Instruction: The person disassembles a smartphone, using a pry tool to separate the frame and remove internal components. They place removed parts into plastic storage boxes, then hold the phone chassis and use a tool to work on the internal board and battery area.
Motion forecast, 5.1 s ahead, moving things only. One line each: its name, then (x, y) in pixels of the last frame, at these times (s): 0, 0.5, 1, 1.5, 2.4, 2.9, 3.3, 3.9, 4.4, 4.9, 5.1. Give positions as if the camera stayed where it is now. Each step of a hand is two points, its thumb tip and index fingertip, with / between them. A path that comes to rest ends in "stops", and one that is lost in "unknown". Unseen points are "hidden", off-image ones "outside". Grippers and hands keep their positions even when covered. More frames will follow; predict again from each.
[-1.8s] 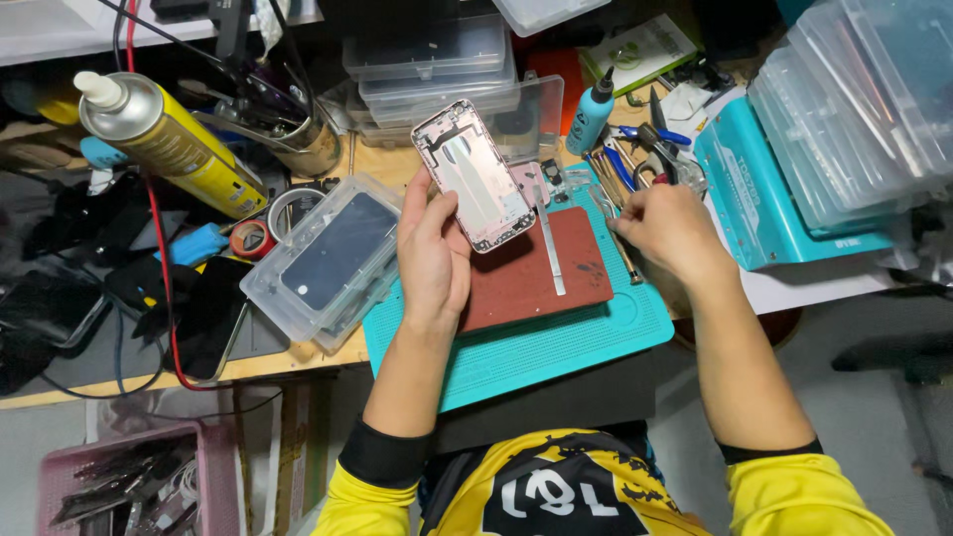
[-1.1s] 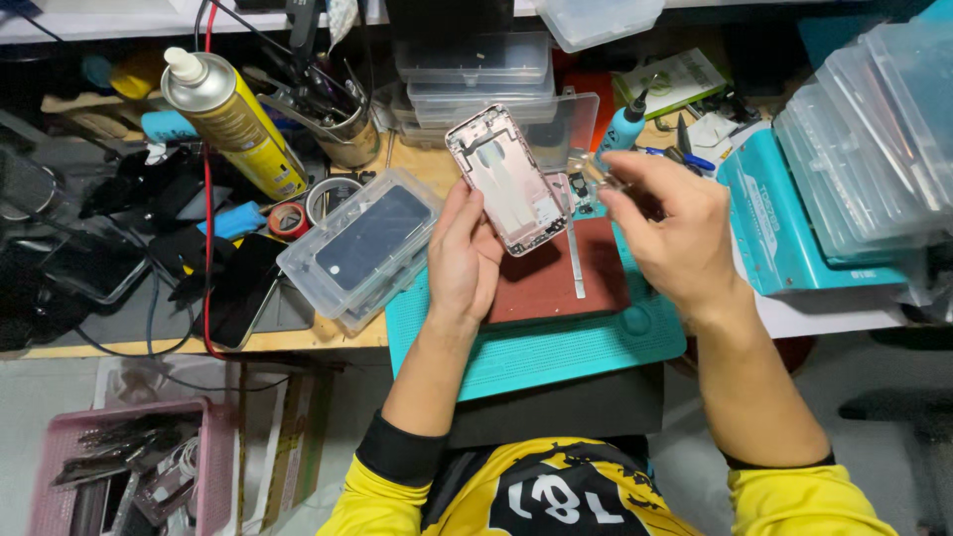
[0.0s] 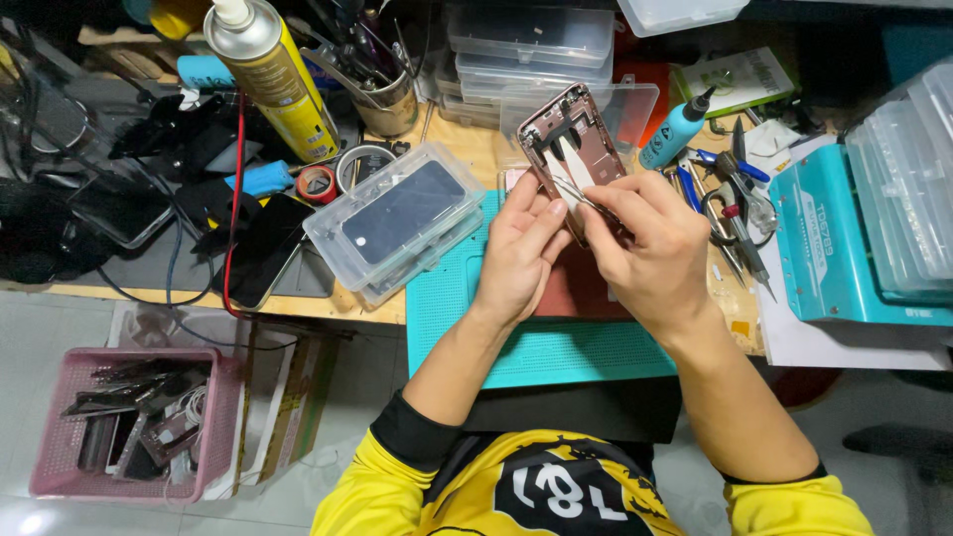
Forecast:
rose-gold phone chassis: (578, 159) (561, 160) (520, 175) (534, 183) (429, 160) (376, 145) (455, 147) (530, 186) (522, 174) (456, 155) (456, 166)
metal tweezers: (591, 203) (588, 175) (578, 186) (572, 189) (616, 150) (548, 151) (587, 94) (603, 122) (629, 90) (582, 147) (582, 155)
black flex cable: (558, 130) (548, 139) (512, 173) (533, 179) (580, 153) (520, 163) hidden hidden hidden hidden hidden
left hand: (562, 201)/(568, 165) (547, 196)/(551, 156) (496, 185)/(502, 157) (514, 190)/(520, 159) (406, 178)/(417, 149) (351, 168)/(358, 135) (425, 168)/(440, 131) (480, 179)/(533, 147) (422, 164)/(501, 145) (502, 209)/(439, 86) (508, 220)/(442, 88)
right hand: (586, 207)/(591, 189) (601, 191)/(610, 177) (577, 191)/(584, 173) (578, 201)/(579, 183) (634, 162)/(631, 156) (549, 150)/(552, 146) (571, 95)/(571, 93) (570, 128)/(572, 139) (608, 113)/(612, 131) (561, 170)/(551, 172) (563, 181)/(558, 187)

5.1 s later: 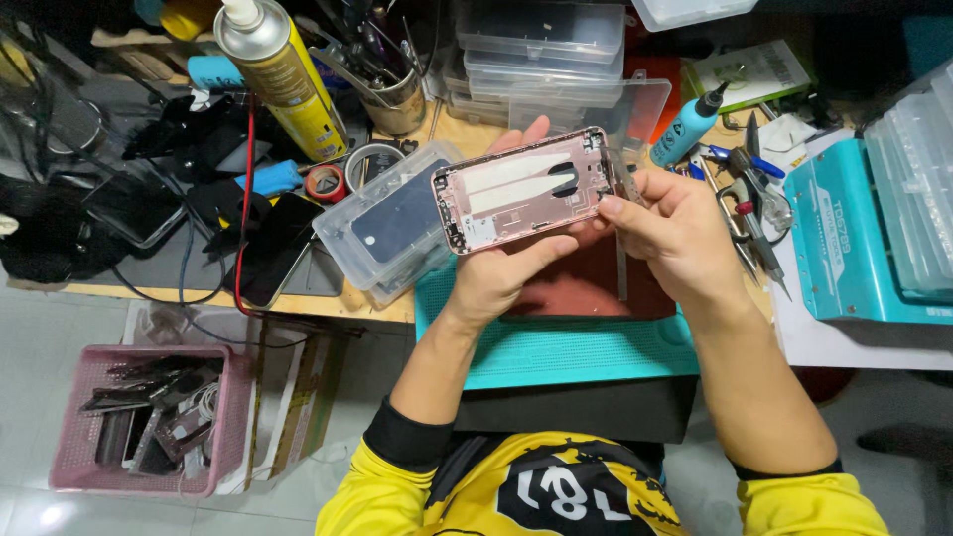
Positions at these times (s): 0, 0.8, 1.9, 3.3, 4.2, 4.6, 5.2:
rose-gold phone chassis: (524, 189) (567, 205) (563, 200) (560, 204) (397, 186) (503, 180) (549, 194)
metal tweezers: (628, 182) (642, 199) (662, 211) (647, 216) (565, 155) (625, 198) (638, 208)
left hand: (571, 236)/(521, 128) (602, 257)/(570, 160) (589, 247)/(563, 161) (587, 255)/(565, 162) (442, 218)/(380, 142) (541, 229)/(504, 124) (587, 249)/(546, 140)
right hand: (612, 202)/(607, 207) (638, 202)/(641, 183) (648, 218)/(648, 203) (634, 222)/(635, 211) (566, 158)/(569, 149) (624, 203)/(625, 180) (631, 209)/(630, 185)

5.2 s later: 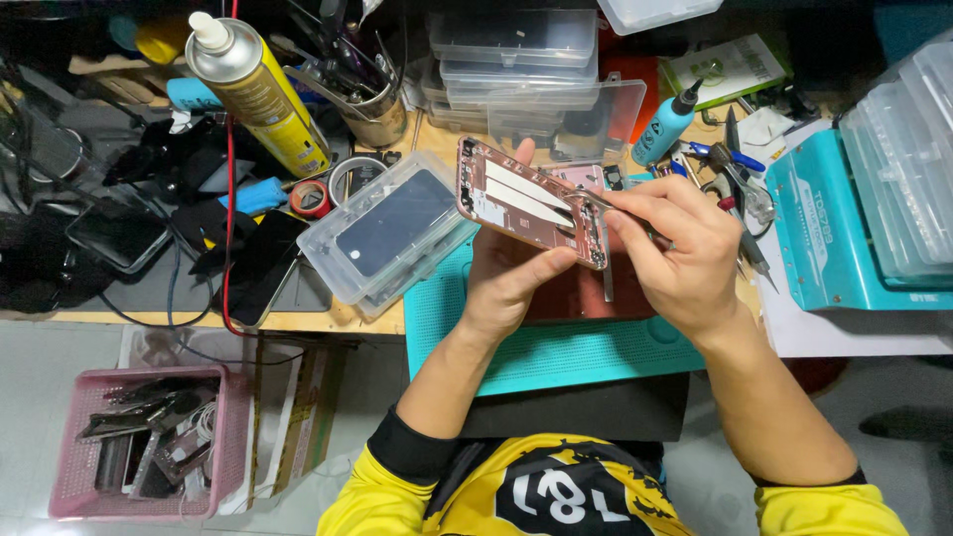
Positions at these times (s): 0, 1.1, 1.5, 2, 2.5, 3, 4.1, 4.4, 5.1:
rose-gold phone chassis: (533, 204) (488, 189) (442, 178) (643, 227) (626, 195) (579, 212) (601, 234) (608, 234) (607, 239)
metal tweezers: (622, 213) (656, 182) (575, 175) (739, 175) (714, 205) (691, 206) (641, 215) (647, 216) (650, 216)
left hand: (573, 257)/(528, 150) (519, 223)/(489, 153) (421, 203)/(460, 179) (595, 197)/(632, 225) (637, 239)/(610, 140) (564, 230)/(568, 158) (599, 271)/(589, 178) (605, 271)/(593, 178) (596, 265)/(598, 182)
right hand: (616, 214)/(612, 190) (647, 186)/(647, 171) (573, 180)/(573, 166) (713, 180)/(703, 192) (692, 210)/(688, 237) (694, 217)/(694, 189) (636, 216)/(642, 199) (639, 212)/(641, 197) (639, 217)/(636, 204)

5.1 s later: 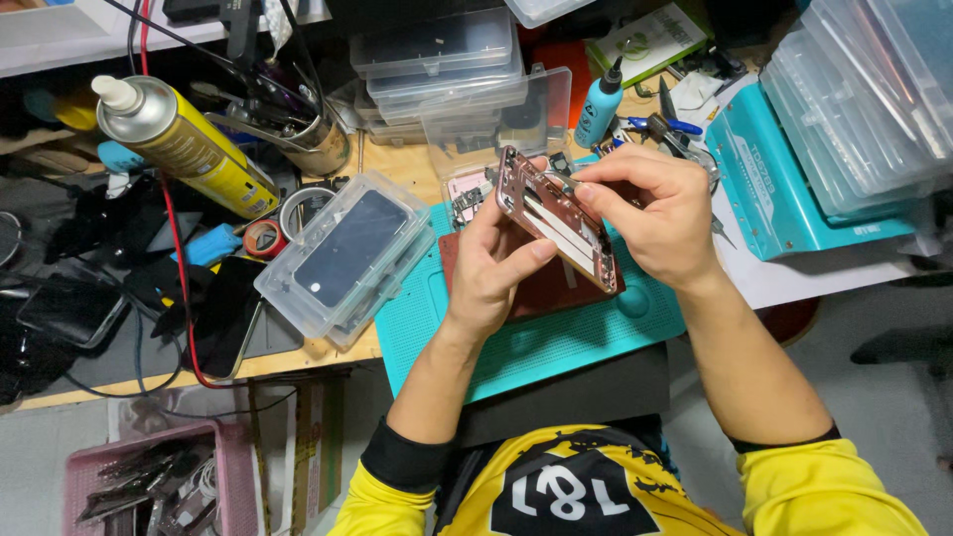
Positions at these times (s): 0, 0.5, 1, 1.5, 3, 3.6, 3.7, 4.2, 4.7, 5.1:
rose-gold phone chassis: (557, 219) (560, 216) (559, 218) (556, 220) (553, 241) (546, 242) (546, 240) (550, 243) (493, 223) (373, 219)
metal tweezers: (596, 188) (598, 188) (594, 190) (598, 191) (570, 196) (565, 202) (565, 202) (565, 203) (614, 193) (524, 172)
left hand: (549, 247)/(540, 164) (554, 246)/(541, 161) (554, 248)/(539, 162) (551, 247)/(537, 164) (544, 263)/(538, 190) (534, 247)/(532, 186) (535, 245)/(533, 186) (540, 245)/(538, 187) (461, 217)/(491, 183) (322, 227)/(369, 182)
right hand: (585, 191)/(580, 178) (586, 188)/(586, 171) (581, 186)/(581, 174) (586, 191)/(587, 173) (592, 206)/(578, 186) (592, 211)/(568, 193) (590, 211)/(568, 195) (581, 208)/(575, 193) (593, 193)/(593, 175) (528, 176)/(524, 169)

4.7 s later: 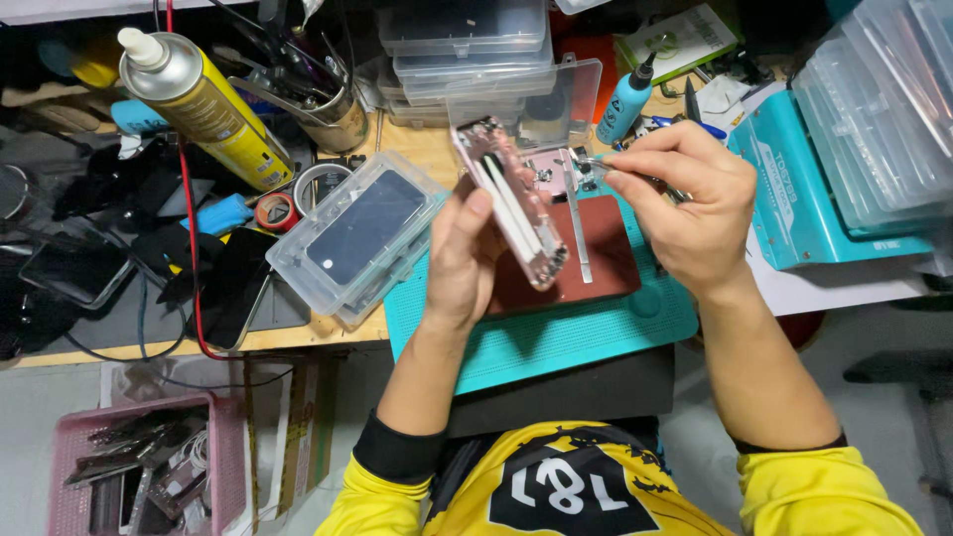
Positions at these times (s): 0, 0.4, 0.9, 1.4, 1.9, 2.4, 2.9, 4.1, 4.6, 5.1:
rose-gold phone chassis: (509, 201) (388, 194) (425, 180) (518, 163) (533, 167) (522, 186) (531, 169) (587, 125) (525, 137) (532, 126)
metal tweezers: (633, 176) (541, 155) (551, 138) (591, 167) (616, 169) (600, 192) (613, 172) (683, 127) (590, 89) (597, 106)
left hand: (478, 193)/(509, 162) (338, 198)/(387, 156) (399, 190)/(420, 157) (513, 178)/(515, 150) (500, 194)/(509, 152) (495, 200)/(509, 162) (493, 207)/(500, 160) (491, 186)/(495, 154) (425, 214)/(433, 193) (491, 153)/(486, 100)
right hand: (612, 175)/(613, 157) (545, 159)/(541, 151) (549, 147)/(547, 128) (566, 182)/(563, 181) (589, 194)/(586, 182) (566, 228)/(567, 212) (585, 189)/(578, 185) (667, 157)/(661, 160) (586, 105)/(593, 102) (597, 109)/(593, 103)

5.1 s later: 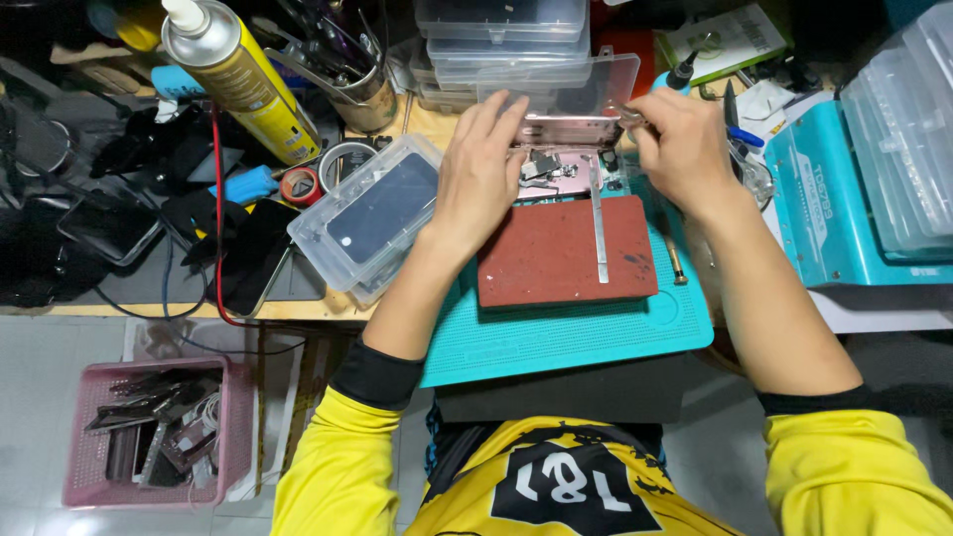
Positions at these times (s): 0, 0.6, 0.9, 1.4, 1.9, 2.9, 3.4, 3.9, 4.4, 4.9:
rose-gold phone chassis: (566, 131) (563, 168) (561, 169) (564, 169) (563, 174) (563, 174) (563, 174) (563, 174) (563, 160) (550, 146)
metal tweezers: (633, 116) (631, 142) (623, 150) (636, 144) (623, 174) (652, 190) hidden hidden hidden hidden
flat metal pry strip: (597, 220) (597, 220) (597, 220) (597, 220) (595, 225) (661, 201) hidden hidden hidden hidden
clear hinged plastic parts box: (560, 143) (560, 143) (560, 143) (560, 143) (560, 143) (577, 145) (564, 138) (564, 170) (566, 162) (550, 151)
left hand: (521, 155)/(522, 101) (540, 181)/(537, 164) (539, 198)/(536, 164) (541, 202)/(552, 161) (563, 145)/(560, 113) (567, 125)/(577, 85) (527, 114)/(518, 61) (541, 180)/(531, 166) (542, 198)/(539, 150) (511, 199)/(526, 140)
right hand: (633, 119)/(630, 113) (631, 146)/(628, 135) (611, 157)/(610, 140) (621, 151)/(626, 140) (591, 196)/(612, 182) (650, 213)/(666, 196) (630, 100)/(643, 54) (601, 187)/(600, 144) (581, 188)/(596, 132) (577, 185)/(574, 116)

